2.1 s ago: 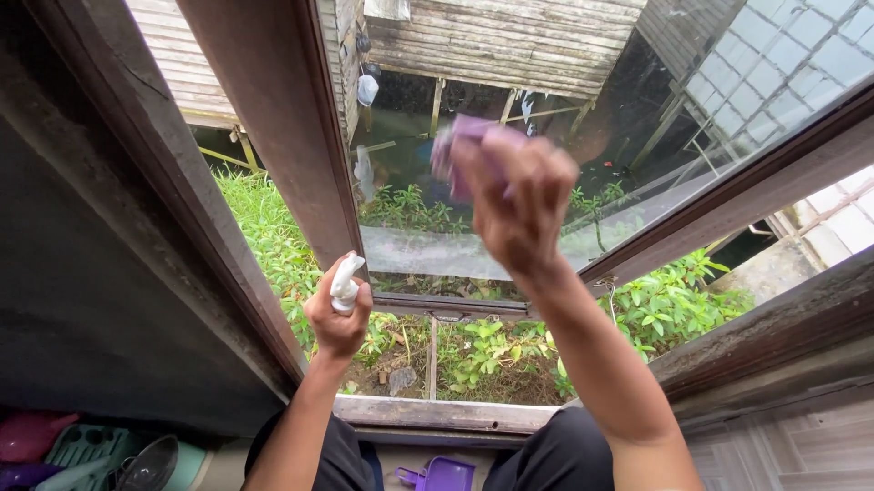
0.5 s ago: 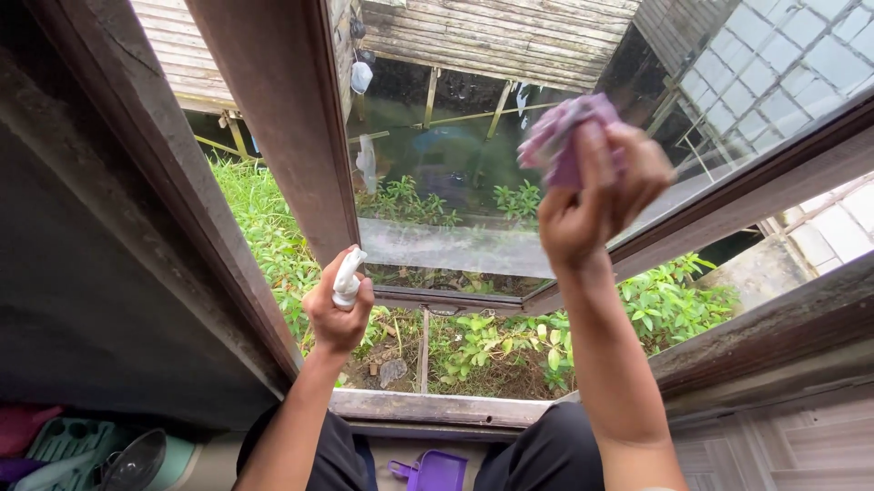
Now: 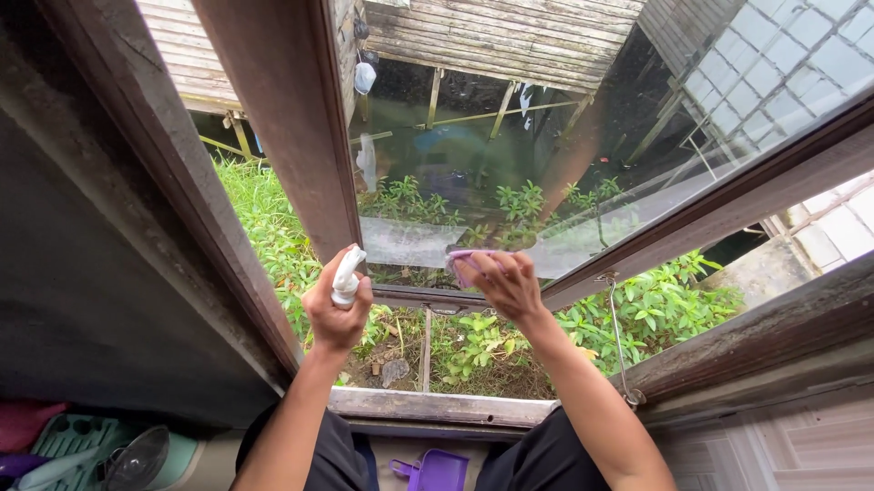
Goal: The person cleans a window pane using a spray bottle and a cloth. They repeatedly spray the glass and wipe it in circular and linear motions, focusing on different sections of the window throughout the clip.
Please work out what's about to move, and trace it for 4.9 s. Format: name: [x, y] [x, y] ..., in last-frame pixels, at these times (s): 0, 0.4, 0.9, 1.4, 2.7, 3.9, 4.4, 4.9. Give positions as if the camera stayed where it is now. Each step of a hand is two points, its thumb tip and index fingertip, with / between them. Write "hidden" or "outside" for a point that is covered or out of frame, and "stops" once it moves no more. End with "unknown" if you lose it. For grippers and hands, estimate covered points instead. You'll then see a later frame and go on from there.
white spray bottle: [347, 278] [359, 276] [367, 278] [382, 279] [380, 280] [376, 280] stops
purple cloth: [470, 265] [673, 151] [520, 259] [654, 182] [537, 256] [476, 246] [535, 184] [470, 245]
left hand: [367, 277]/[354, 250] [380, 278]/[369, 252] [388, 280]/[377, 254] [401, 282]/[394, 254] [397, 282]/[392, 256] [395, 283]/[388, 258] [394, 282]/[389, 256] [390, 284]/[382, 259]
right hand: [478, 263]/[468, 264] [659, 155]/[667, 167] [505, 256]/[505, 255] [670, 201]/[672, 180] [540, 255]/[540, 244] [475, 251]/[471, 242] [542, 190]/[536, 174] [468, 249]/[453, 246]

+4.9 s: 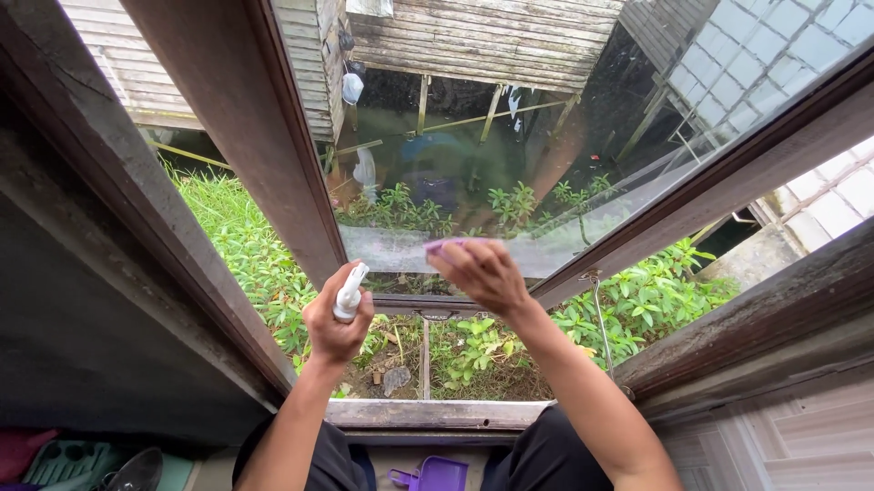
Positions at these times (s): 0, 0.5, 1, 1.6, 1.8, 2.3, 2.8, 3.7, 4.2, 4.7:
white spray bottle: [350, 293] [343, 294] [331, 295] [325, 294] [319, 295] [315, 292] [320, 298] [324, 291] [317, 291] [329, 292]
purple cloth: [449, 251] [451, 185] [429, 259] [367, 178] [367, 245] [385, 152] [364, 202] [395, 122] [387, 265] [535, 114]
left hand: [369, 294]/[360, 269] [362, 292]/[353, 267] [352, 294]/[340, 269] [347, 294]/[333, 266] [339, 293]/[324, 266] [336, 291]/[321, 264] [343, 297]/[330, 270] [341, 290]/[329, 264] [337, 291]/[323, 264] [351, 289]/[337, 264]
right hand: [448, 255]/[432, 253] [458, 194]/[453, 174] [438, 264]/[413, 263] [368, 199]/[341, 191] [371, 252]/[348, 252] [378, 160]/[358, 142] [358, 213]/[341, 203] [377, 122]/[387, 114] [385, 275]/[367, 275] [536, 125]/[535, 106]

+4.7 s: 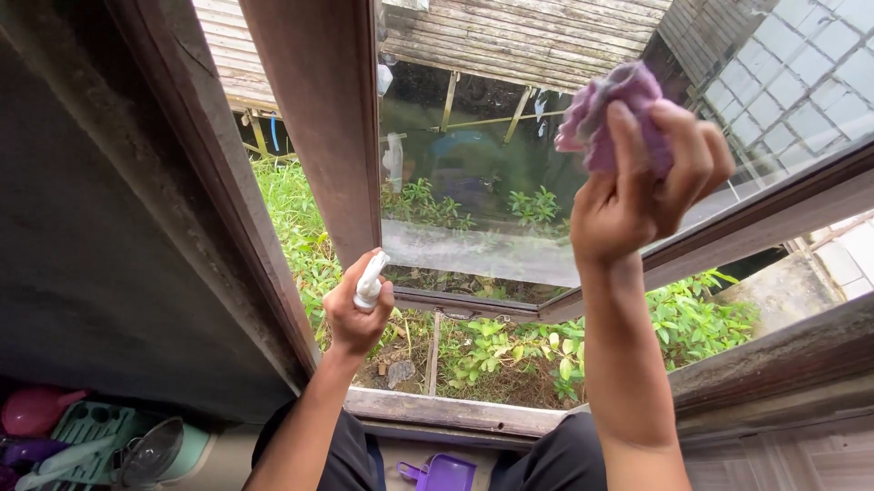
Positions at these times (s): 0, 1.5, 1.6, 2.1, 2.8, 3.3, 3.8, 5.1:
white spray bottle: [369, 282] [377, 280] [377, 279] [390, 280] [418, 283] [439, 279] [440, 281] [420, 288]
purple cloth: [615, 120] [488, 271] [490, 272] [569, 238] [608, 253] [552, 281] [583, 280] [563, 255]
left hand: [391, 281]/[379, 255] [396, 281]/[386, 256] [398, 282]/[388, 255] [411, 282]/[402, 256] [435, 287]/[432, 261] [452, 285]/[452, 259] [455, 287]/[454, 261] [435, 292]/[434, 266]
right hand: [615, 132]/[615, 112] [497, 276]/[495, 281] [499, 270]/[492, 274] [578, 235]/[571, 235] [613, 250]/[617, 250] [553, 287]/[562, 286] [581, 282]/[592, 288] [563, 252]/[565, 250]

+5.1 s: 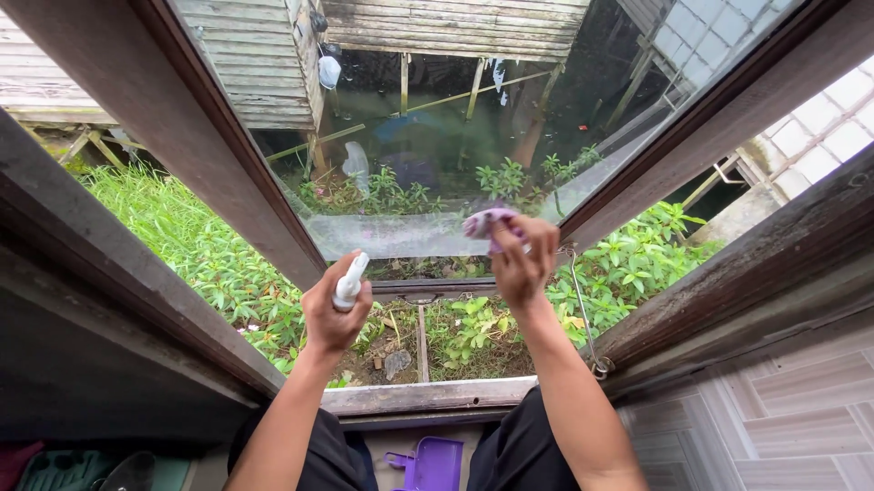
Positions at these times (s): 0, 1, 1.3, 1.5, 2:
white spray bottle: [350, 282] [318, 282] [318, 279] [305, 282] [279, 286]
purple cloth: [492, 226] [408, 253] [413, 184] [409, 9] [349, 229]
left hand: [367, 284]/[361, 258] [340, 282]/[328, 257] [337, 280]/[324, 254] [325, 279]/[307, 255] [300, 282]/[281, 259]
right hand: [492, 223]/[491, 221] [414, 260]/[398, 256] [406, 185]/[394, 181] [434, 43]/outside [347, 241]/[316, 239]

